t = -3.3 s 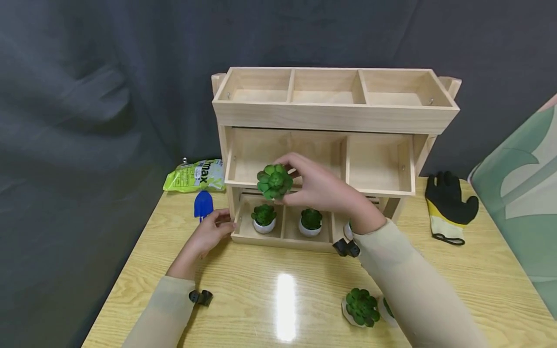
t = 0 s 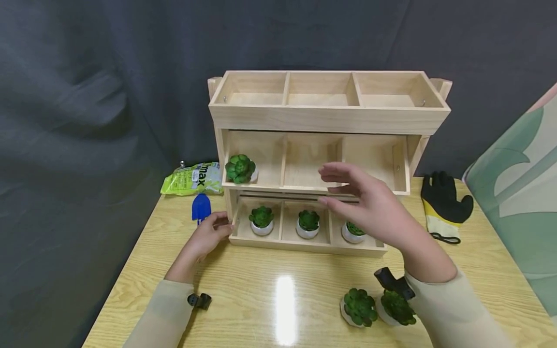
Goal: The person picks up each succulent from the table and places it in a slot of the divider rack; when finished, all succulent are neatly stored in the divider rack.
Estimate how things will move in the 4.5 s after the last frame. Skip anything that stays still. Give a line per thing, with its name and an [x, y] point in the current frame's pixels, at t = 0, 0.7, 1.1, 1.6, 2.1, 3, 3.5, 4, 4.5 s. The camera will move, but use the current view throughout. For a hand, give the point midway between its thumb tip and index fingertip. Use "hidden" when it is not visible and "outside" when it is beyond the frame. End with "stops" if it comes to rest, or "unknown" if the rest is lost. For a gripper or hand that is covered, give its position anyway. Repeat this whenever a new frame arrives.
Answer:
right hand: [326, 185] [384, 220] [402, 253] [417, 276] unknown

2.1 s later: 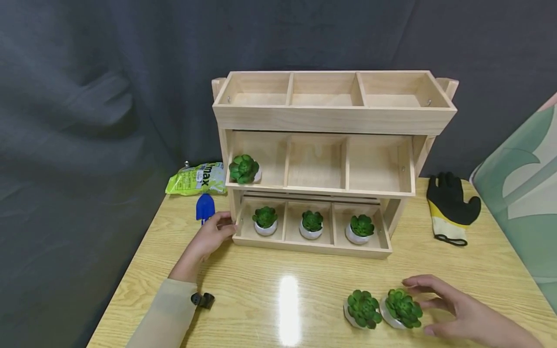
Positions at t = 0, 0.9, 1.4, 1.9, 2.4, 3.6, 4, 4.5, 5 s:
green succulent in white pot: [401, 308] [401, 308] [401, 308] [401, 309] [402, 305] [392, 275] [372, 247] [346, 210] [327, 178]

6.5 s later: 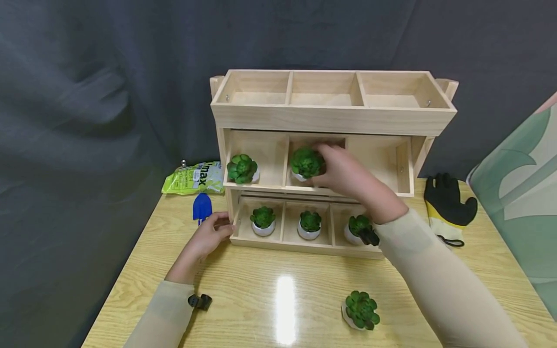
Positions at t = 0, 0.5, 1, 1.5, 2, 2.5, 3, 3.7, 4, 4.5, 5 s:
right hand: [313, 166] [321, 168] [330, 170] [356, 192] [378, 227] [385, 253] [382, 286] [377, 303] [372, 304] [369, 310] [368, 311]

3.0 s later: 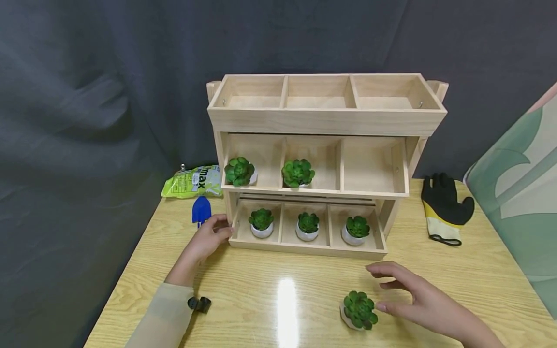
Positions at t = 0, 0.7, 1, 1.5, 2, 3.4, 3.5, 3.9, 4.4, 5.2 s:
green succulent in white pot: [359, 310] [359, 310] [359, 310] [359, 310] [359, 311] [366, 294] [365, 290] [371, 270] [380, 243] [381, 201]
right hand: [379, 285] [374, 302] [369, 304] [366, 310] [366, 311] [372, 294] [372, 291] [376, 271] [385, 245] [388, 204]

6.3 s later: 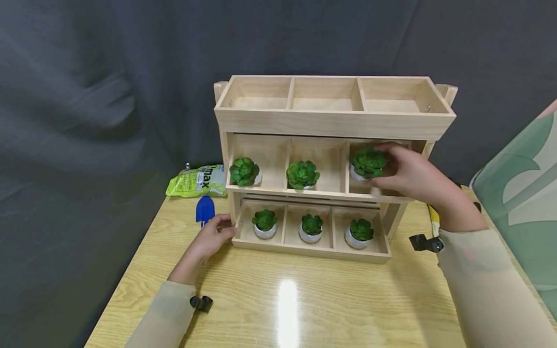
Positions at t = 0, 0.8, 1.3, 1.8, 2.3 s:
green succulent in white pot: [369, 163] [367, 167] [366, 176] stops
right hand: [376, 167] [372, 170] [380, 173] [391, 175] [408, 191]

